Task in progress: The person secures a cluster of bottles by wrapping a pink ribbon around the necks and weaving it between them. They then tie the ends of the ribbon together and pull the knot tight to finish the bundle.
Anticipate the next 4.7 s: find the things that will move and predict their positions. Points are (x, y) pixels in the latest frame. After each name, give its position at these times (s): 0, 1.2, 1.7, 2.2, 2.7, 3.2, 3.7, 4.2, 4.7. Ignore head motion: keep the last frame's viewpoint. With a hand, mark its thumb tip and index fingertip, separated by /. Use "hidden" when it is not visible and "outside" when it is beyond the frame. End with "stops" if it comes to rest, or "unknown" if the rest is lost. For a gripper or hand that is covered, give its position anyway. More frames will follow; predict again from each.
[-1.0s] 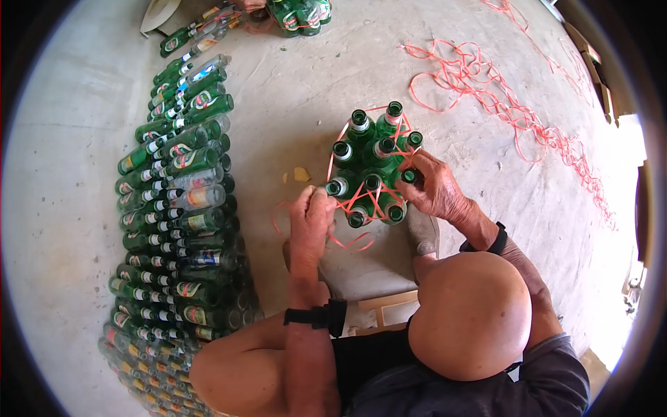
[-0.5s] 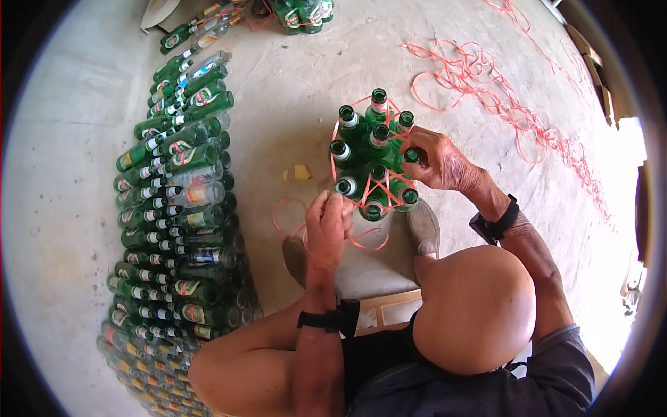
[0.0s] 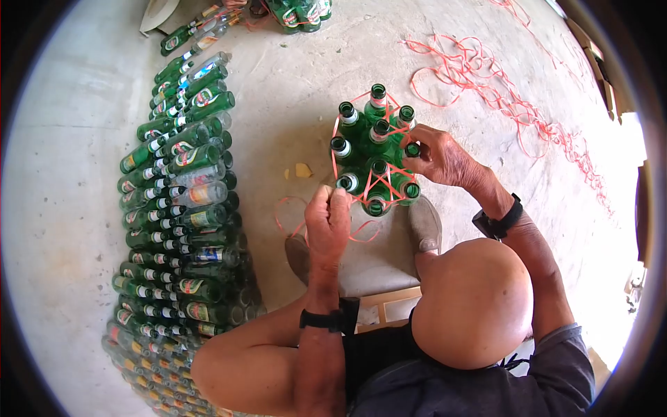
left hand: (341, 189)/(340, 207) (342, 164)/(342, 167) (347, 162)/(339, 170) (342, 162)/(334, 167) (338, 159)/(329, 168) (336, 159)/(331, 169) (330, 169)/(324, 178) (326, 177)/(330, 176) (327, 176)/(331, 171)
right hand: (410, 162)/(407, 146) (370, 191)/(366, 186) (362, 189)/(363, 182) (364, 192)/(365, 185) (365, 197)/(367, 192) (359, 191)/(359, 187) (362, 190)/(362, 187) (370, 184)/(357, 157) (388, 181)/(370, 157)

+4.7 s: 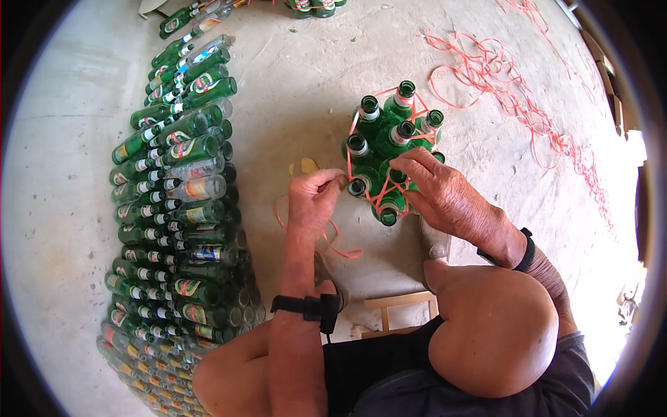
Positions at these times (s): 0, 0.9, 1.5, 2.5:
bundle of green bottles tied with pink ribbon: (392, 154) (394, 154) (389, 157) (367, 156)
left hand: (342, 180)/(347, 175) (346, 180)/(349, 175) (354, 199)/(356, 192) (373, 205)/(373, 200)
right hand: (413, 193)/(397, 166) (424, 173)/(430, 152) (428, 159)/(426, 143) (400, 128)/(384, 123)

